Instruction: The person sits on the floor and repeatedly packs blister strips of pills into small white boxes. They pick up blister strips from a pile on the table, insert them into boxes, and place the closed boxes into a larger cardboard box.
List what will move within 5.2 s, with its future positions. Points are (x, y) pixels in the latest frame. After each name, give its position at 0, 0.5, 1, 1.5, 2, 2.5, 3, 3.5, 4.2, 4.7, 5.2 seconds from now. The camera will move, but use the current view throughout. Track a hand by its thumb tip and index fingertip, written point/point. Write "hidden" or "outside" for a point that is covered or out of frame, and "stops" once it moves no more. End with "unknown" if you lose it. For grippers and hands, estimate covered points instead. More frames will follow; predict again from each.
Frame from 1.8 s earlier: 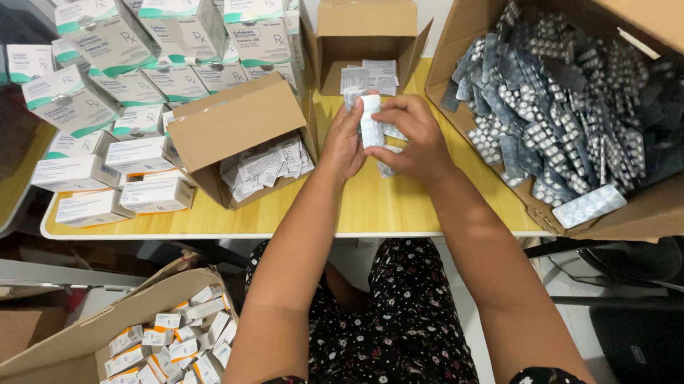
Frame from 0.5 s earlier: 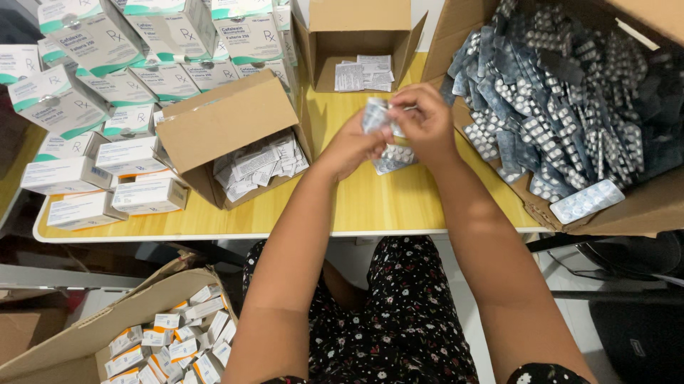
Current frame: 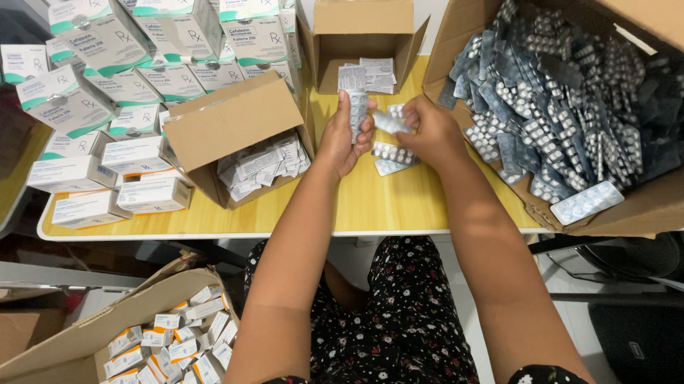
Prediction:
stack of silver blister strips: (357, 112) (350, 112) (369, 126) (360, 120) (359, 121) (364, 120) (369, 125) (349, 116) (356, 120) (367, 123) (372, 126)
silver blister strip: (390, 123) (381, 101) hidden hidden hidden hidden hidden hidden hidden hidden hidden
silver blister strip: (398, 111) (398, 111) (398, 111) (401, 120) (406, 108) (388, 112) (380, 121) hidden hidden hidden hidden
silver blister strip: (392, 153) (392, 153) (392, 153) (392, 153) (392, 153) (392, 153) (392, 153) (392, 151) (400, 114) (388, 118) hidden
left hand: (341, 93)/(371, 107) (329, 91)/(362, 104) (368, 109)/(381, 124) (355, 122)/(375, 118) (355, 122)/(374, 116) (362, 128)/(376, 105) (371, 133)/(384, 106) (347, 116)/(364, 106) (344, 89)/(366, 113) (358, 92)/(383, 115) (370, 100)/(388, 119)
right hand: (396, 137)/(407, 115) (387, 118)/(406, 108) (391, 124)/(390, 105) (410, 128)/(404, 104) (416, 103)/(410, 94) (397, 121)/(399, 91) (385, 131)/(388, 105) (394, 169)/(392, 143) (410, 110)/(406, 105) (398, 115)/(398, 106) (379, 137)/(384, 112)

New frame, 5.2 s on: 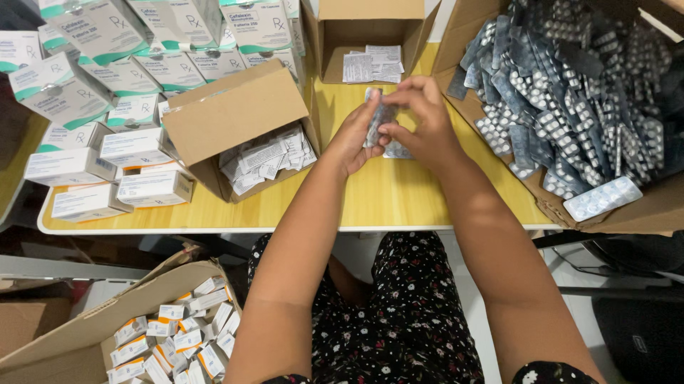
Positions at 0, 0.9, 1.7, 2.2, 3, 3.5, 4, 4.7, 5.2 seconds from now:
stack of silver blister strips: (375, 117) (356, 108) (355, 108) (389, 121) (401, 116) (381, 108) (371, 108) (360, 105) (374, 105)
silver blister strip: (399, 150) (406, 140) (402, 110) hidden hidden hidden hidden hidden hidden
silver blister strip: hidden hidden hidden hidden hidden hidden (477, 53) (415, 66) (384, 105)
left hand: (374, 90)/(392, 110) (360, 112)/(376, 88) (363, 105)/(374, 90) (402, 122)/(405, 119) (401, 138)/(390, 103) (398, 111)/(367, 72) (385, 105)/(370, 83) (364, 97)/(360, 75) (386, 103)/(375, 76)
right hand: (382, 129)/(388, 103) (405, 154)/(402, 133) (418, 113)/(411, 98) (406, 115)/(409, 81) (391, 128)/(385, 103) (442, 89)/(484, 61) (443, 86)/(456, 52) (412, 100)/(415, 95) (394, 128)/(397, 120)

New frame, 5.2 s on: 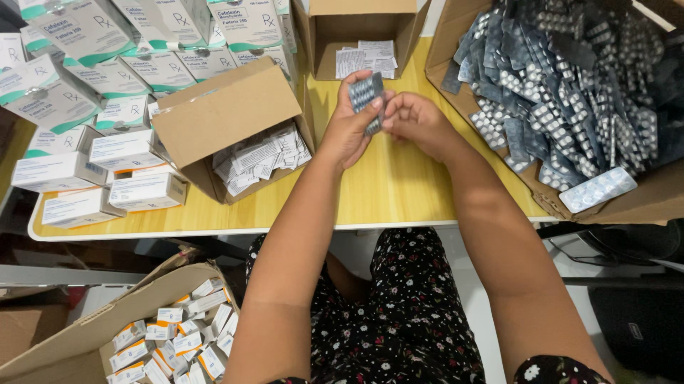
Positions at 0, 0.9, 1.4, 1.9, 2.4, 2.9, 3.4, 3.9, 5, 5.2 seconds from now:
silver blister strip: hidden (455, 73) (399, 71) (381, 87) hidden hidden hidden hidden hidden hidden
silver blister strip: hidden hidden hidden hidden hidden hidden hidden hidden (410, 81) (412, 117)
left hand: (379, 99)/(368, 72) (370, 91)/(360, 72) (362, 87)/(350, 65) (374, 93)/(363, 67) (373, 96)/(356, 68) (370, 95)/(354, 72) (367, 95)/(351, 72) (368, 93)/(354, 72) (363, 91)/(353, 67) (379, 104)/(376, 81)
right hand: (388, 125)/(391, 116) (449, 85)/(469, 65) (399, 96)/(408, 88) (388, 105)/(387, 91) (443, 82)/(472, 73) (438, 87)/(464, 66) (461, 87)/(488, 87) (453, 85)/(471, 70) (426, 84)/(440, 82) (422, 97)/(419, 88)

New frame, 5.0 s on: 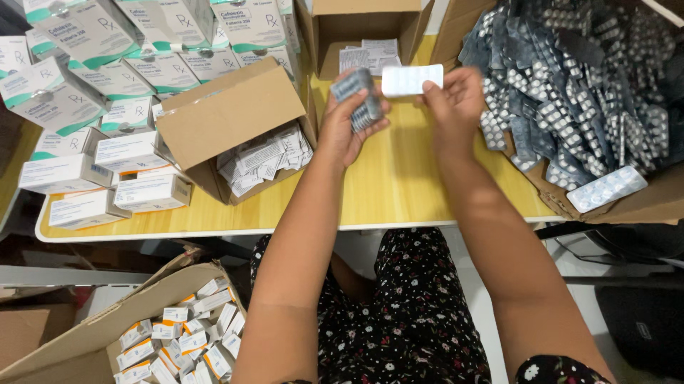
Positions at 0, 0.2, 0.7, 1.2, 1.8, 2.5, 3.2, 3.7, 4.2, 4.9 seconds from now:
stack of silver blister strips: (358, 99) (371, 109) (380, 107) (396, 110) (410, 106) (402, 106) (404, 108) (403, 109) (397, 114) (395, 114)
silver blister strip: (413, 80) (415, 117) (401, 116) hidden hidden hidden hidden hidden hidden hidden
folded paper leaflet: hidden hidden hidden hidden hidden hidden hidden (251, 147) (366, 122) (383, 95)
left hand: (365, 91)/(355, 67) (381, 104)/(378, 80) (403, 117)/(382, 74) (400, 129)/(378, 68) (379, 126)/(369, 75) (278, 176)/(272, 164) (271, 163)/(264, 144) (258, 155)/(255, 157) (358, 133)/(360, 123) (369, 133)/(372, 113)
right hand: (429, 83)/(443, 81) (425, 96)/(422, 87) (407, 96)/(415, 89) (381, 125)/(389, 77) (393, 110)/(392, 90) (388, 110)/(389, 94) (388, 109)/(390, 93) (388, 109)/(389, 93) (385, 109)/(387, 86) (381, 116)/(380, 99)

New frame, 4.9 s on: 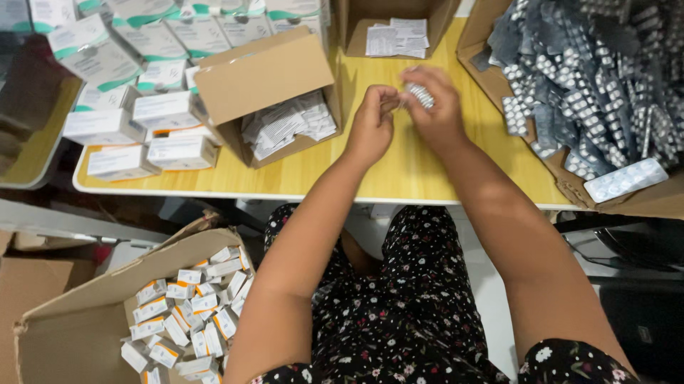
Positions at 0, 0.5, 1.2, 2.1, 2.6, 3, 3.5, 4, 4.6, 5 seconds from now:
stack of silver blister strips: (420, 95) (406, 93) (238, 321) (256, 313) (256, 309) (258, 286) (471, 224) (478, 126) (496, 123) (497, 117)
folded paper leaflet: (409, 75) (386, 99) (227, 331) (245, 317) (247, 314) (241, 290) (429, 211) (457, 108) (470, 110) (478, 97)
small white and orange box: hidden hidden hidden hidden hidden (225, 290) (411, 252) (438, 157) (454, 157) (449, 148)
left hand: (391, 114)/(396, 94) (272, 245)/(269, 234) (199, 312)/(175, 322) (223, 297)/(217, 301) (269, 330)/(250, 328) (233, 300)/(195, 298) (381, 250)/(392, 228) (448, 174)/(423, 137) (447, 163)/(435, 121) (453, 163)/(433, 118)
right hand: (405, 96)/(406, 78) (395, 92)/(413, 66) (231, 331)/(224, 322) (249, 325)/(240, 315) (251, 320)/(242, 310) (246, 289)/(236, 272) (458, 237)/(476, 177) (462, 122)/(473, 102) (490, 110)/(494, 93) (489, 104)/(500, 88)

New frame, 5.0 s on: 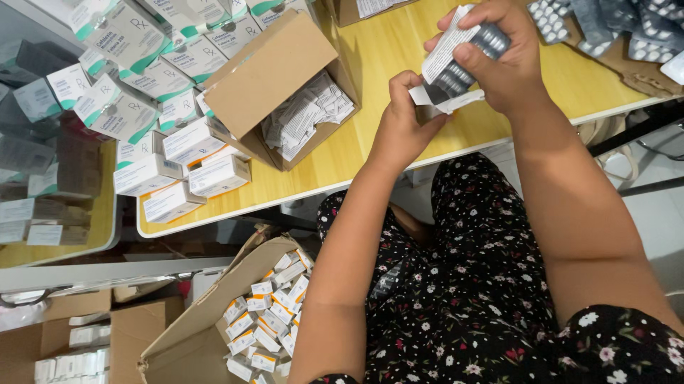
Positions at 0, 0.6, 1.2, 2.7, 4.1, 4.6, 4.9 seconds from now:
folded paper leaflet: (446, 48) (436, 64) (436, 70) (436, 67) hidden hidden hidden
small white and orange box: (440, 102) (438, 107) (440, 106) (449, 107) (454, 96) (443, 102) (442, 105)
left hand: (450, 116)/(415, 79) (443, 121)/(413, 82) (446, 122)/(416, 83) (448, 121)/(418, 72) (441, 121)/(441, 87) (436, 118)/(424, 83) (432, 120)/(425, 82)
right hand: (458, 52)/(466, 31) (433, 85)/(447, 67) (430, 88)/(427, 69) (436, 90)/(424, 62) (462, 94)/(460, 67) (451, 101)/(453, 86) (451, 98)/(449, 93)

